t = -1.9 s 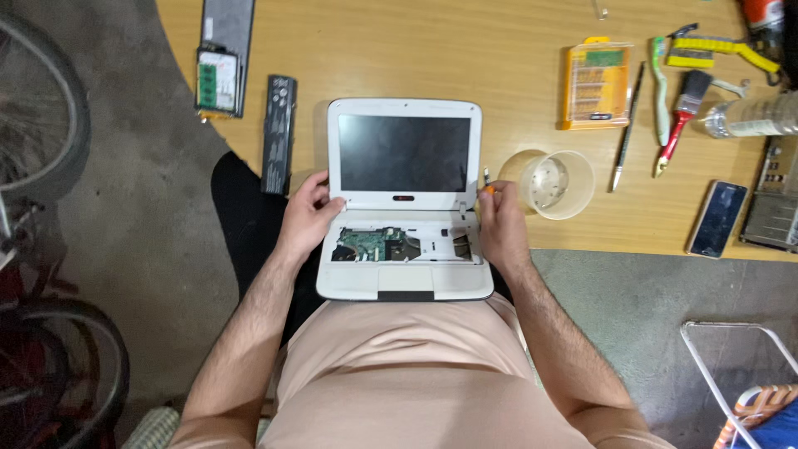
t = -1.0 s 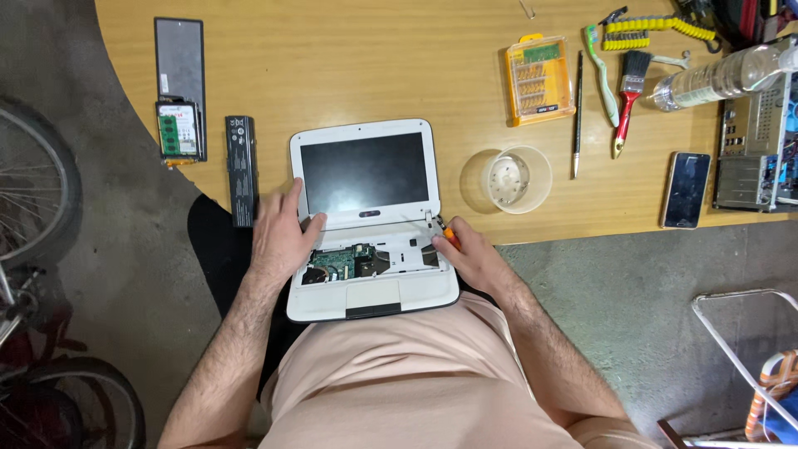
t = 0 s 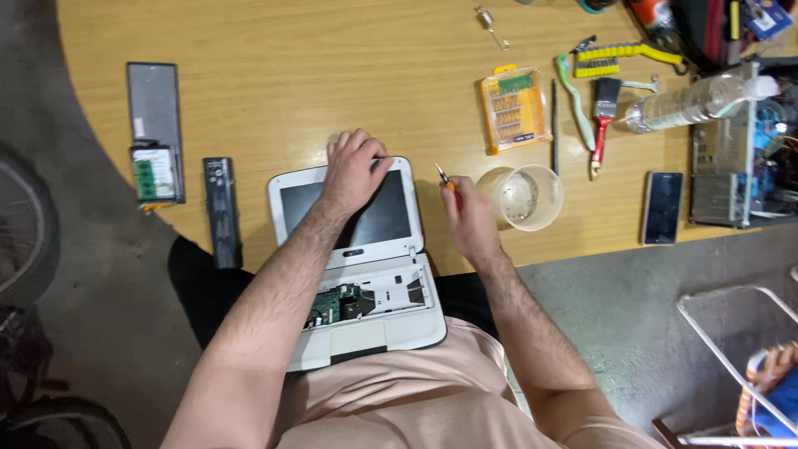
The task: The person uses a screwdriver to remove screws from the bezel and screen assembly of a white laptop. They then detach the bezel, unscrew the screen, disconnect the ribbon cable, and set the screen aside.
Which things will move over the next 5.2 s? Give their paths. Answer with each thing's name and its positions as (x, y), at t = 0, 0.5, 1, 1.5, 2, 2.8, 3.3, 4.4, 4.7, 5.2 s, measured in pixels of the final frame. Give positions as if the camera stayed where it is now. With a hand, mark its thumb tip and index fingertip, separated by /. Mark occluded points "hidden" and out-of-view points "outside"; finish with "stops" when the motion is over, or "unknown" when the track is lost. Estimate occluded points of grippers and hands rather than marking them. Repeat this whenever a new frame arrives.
orange-handled screwdriver: (449, 185) (458, 202) (454, 161) (438, 149) (438, 151) (435, 155) (433, 162) (429, 135) (427, 131) (435, 136)
left hand: (391, 162)/(380, 160) (396, 164)/(384, 161) (396, 165)/(397, 162) (396, 170)/(396, 161) (396, 170)/(395, 163) (395, 170)/(394, 163) (396, 170)/(393, 163) (395, 176)/(394, 162) (392, 177)/(397, 162) (401, 164)/(402, 160)
right hand: (444, 191)/(443, 184) (454, 207)/(455, 194) (465, 151)/(455, 151) (426, 149)/(440, 142) (424, 152)/(437, 144) (421, 155)/(435, 147) (419, 158)/(434, 154) (413, 145)/(430, 120) (417, 135)/(432, 107) (424, 136)/(440, 114)

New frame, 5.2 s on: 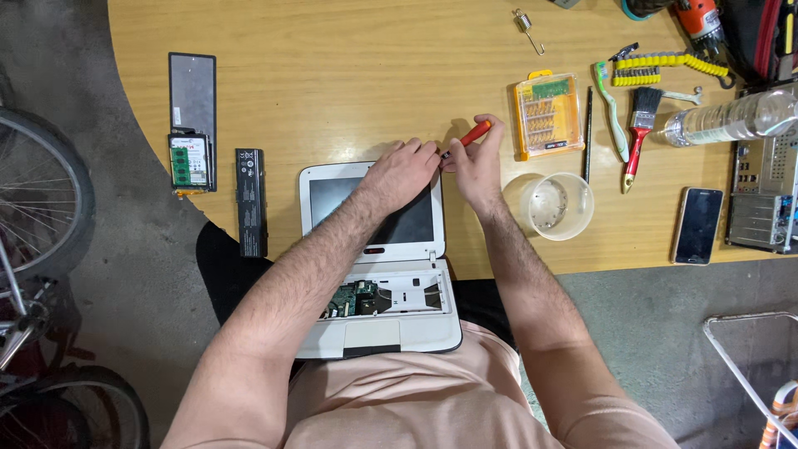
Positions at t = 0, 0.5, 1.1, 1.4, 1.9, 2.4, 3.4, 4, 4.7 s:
orange-handled screwdriver: (466, 138) (473, 151) (469, 151) (474, 154) (453, 131) (445, 127) (429, 120) stops
left hand: (430, 165)/(431, 161) (429, 165)/(432, 158) (428, 168)/(431, 157) (425, 173)/(431, 151) (386, 173)/(381, 154) (344, 179)/(347, 165) (327, 186)/(334, 165) (352, 190)/(349, 165) (414, 168)/(409, 161)
right hand: (456, 138)/(473, 116) (464, 150)/(486, 133) (451, 151)/(471, 143) (466, 149)/(483, 143) (443, 135)/(451, 122) (435, 135)/(442, 122) (416, 140)/(426, 86) (428, 127)/(426, 101) (420, 127)/(422, 100)

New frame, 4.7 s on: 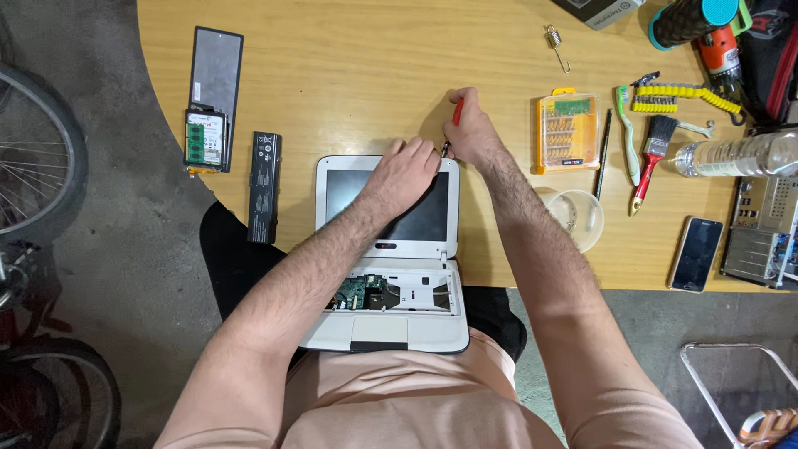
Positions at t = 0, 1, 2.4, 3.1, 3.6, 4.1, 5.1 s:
orange-handled screwdriver: (454, 121) (450, 152) (451, 163) (457, 202) (455, 214) stops
left hand: (435, 169)/(431, 161) (435, 182)/(428, 145) (371, 183)/(333, 158) (317, 182)/(304, 196) (317, 220)/(307, 218) (331, 247)/(313, 200) (347, 247)/(325, 227)
right hand: (447, 128)/(451, 102) (441, 168)/(442, 153) (439, 184)/(445, 177) (445, 217)/(453, 212) (446, 223)/(461, 214) (449, 236)/(463, 219) (451, 220)/(459, 192)

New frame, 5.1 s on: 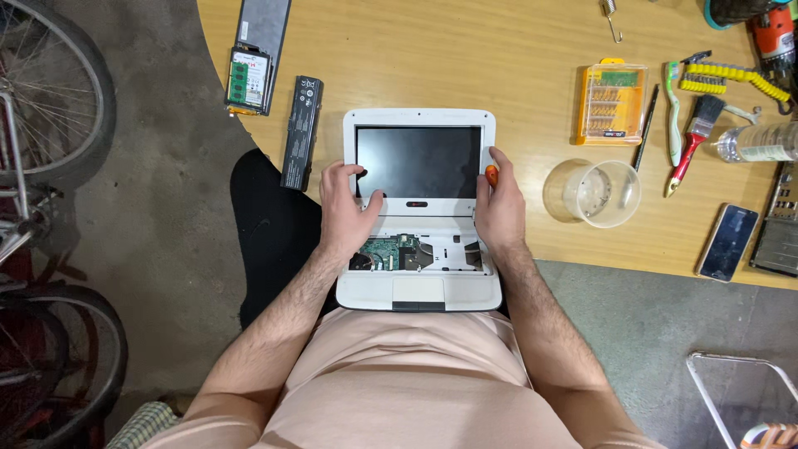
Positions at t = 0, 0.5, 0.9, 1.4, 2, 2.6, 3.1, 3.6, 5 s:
small white laptop: (418, 212) (423, 194) stops
orange-handled screwdriver: (491, 177) (510, 179) (510, 175) (509, 174) (407, 143) (378, 146) (380, 146) (387, 151) (384, 137)
white screen bezel: (418, 163) (431, 144) (431, 143) stops
left hand: (378, 194)/(359, 171) (387, 194)/(377, 169) (386, 195)/(369, 177) (390, 194)/(367, 179) (380, 193)/(363, 177) (377, 193)/(361, 174) (378, 194)/(361, 175) (384, 195)/(365, 176) (392, 195)/(368, 179)
right hand: (484, 178)/(495, 149) (494, 176)/(510, 163) (493, 177)/(505, 161) (503, 174)/(507, 163) (395, 145)/(417, 115) (372, 153)/(376, 121) (375, 153)/(380, 118) (383, 157)/(385, 125) (381, 147)/(382, 113)

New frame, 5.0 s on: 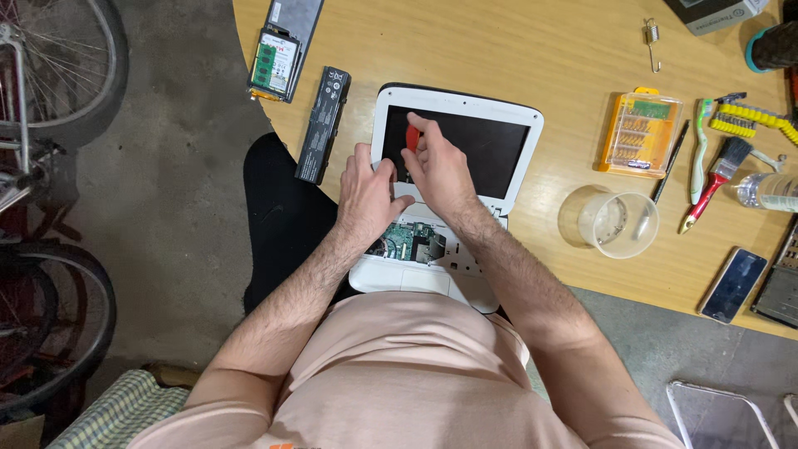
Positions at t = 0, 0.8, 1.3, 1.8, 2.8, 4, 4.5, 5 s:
orange-handled screwdriver: (410, 143) (414, 161) (425, 152) (438, 164) (441, 155) (460, 159) (475, 185) (583, 269)
white screen bezel: (454, 150) (453, 155) (453, 150) (452, 152) (453, 148) (455, 150) (460, 180) (451, 205)
left hand: (410, 202)/(388, 183) (411, 203)/(392, 188) (418, 203)/(395, 188) (418, 203)/(396, 190) (437, 207)/(431, 189) (446, 208)/(439, 192) (455, 209)/(449, 204) (448, 240)/(450, 236)
right hand: (406, 153)/(412, 119) (411, 169)/(419, 134) (422, 163)/(422, 127) (434, 172)/(444, 140) (439, 162)/(436, 128) (457, 167)/(458, 132) (468, 191)/(474, 169) (557, 264)/(571, 252)

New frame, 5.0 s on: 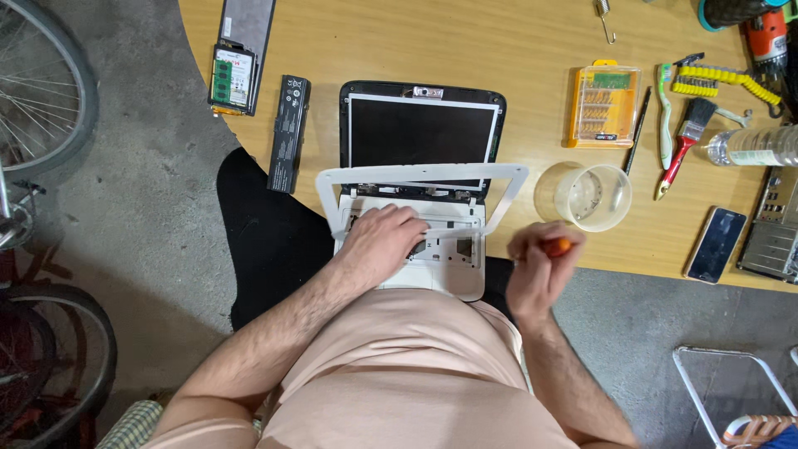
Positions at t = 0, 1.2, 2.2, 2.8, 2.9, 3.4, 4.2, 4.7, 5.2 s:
orange-handled screwdriver: (554, 247) (517, 277) (524, 264) (529, 260) (565, 268) (443, 240) (424, 240) (428, 255) (420, 227)
white screen bezel: (420, 200) (403, 281) (420, 270) (423, 252) (419, 248) (448, 249) (447, 251) (423, 236) (433, 240)
left hand: (421, 235)/(424, 230) (339, 225)/(339, 236) (326, 224)/(331, 193) (337, 230)/(347, 202) (337, 228)/(354, 210) (375, 245)/(380, 212) (374, 246)/(382, 214) (359, 235)/(367, 205) (366, 238)/(375, 209)
right hand: (528, 245)/(540, 232) (504, 241)/(500, 248) (503, 240)/(513, 246) (510, 238)/(523, 239) (552, 244)/(544, 243) (433, 239)/(441, 230) (409, 252)/(418, 232) (414, 262)/(419, 246) (420, 227)/(427, 209)

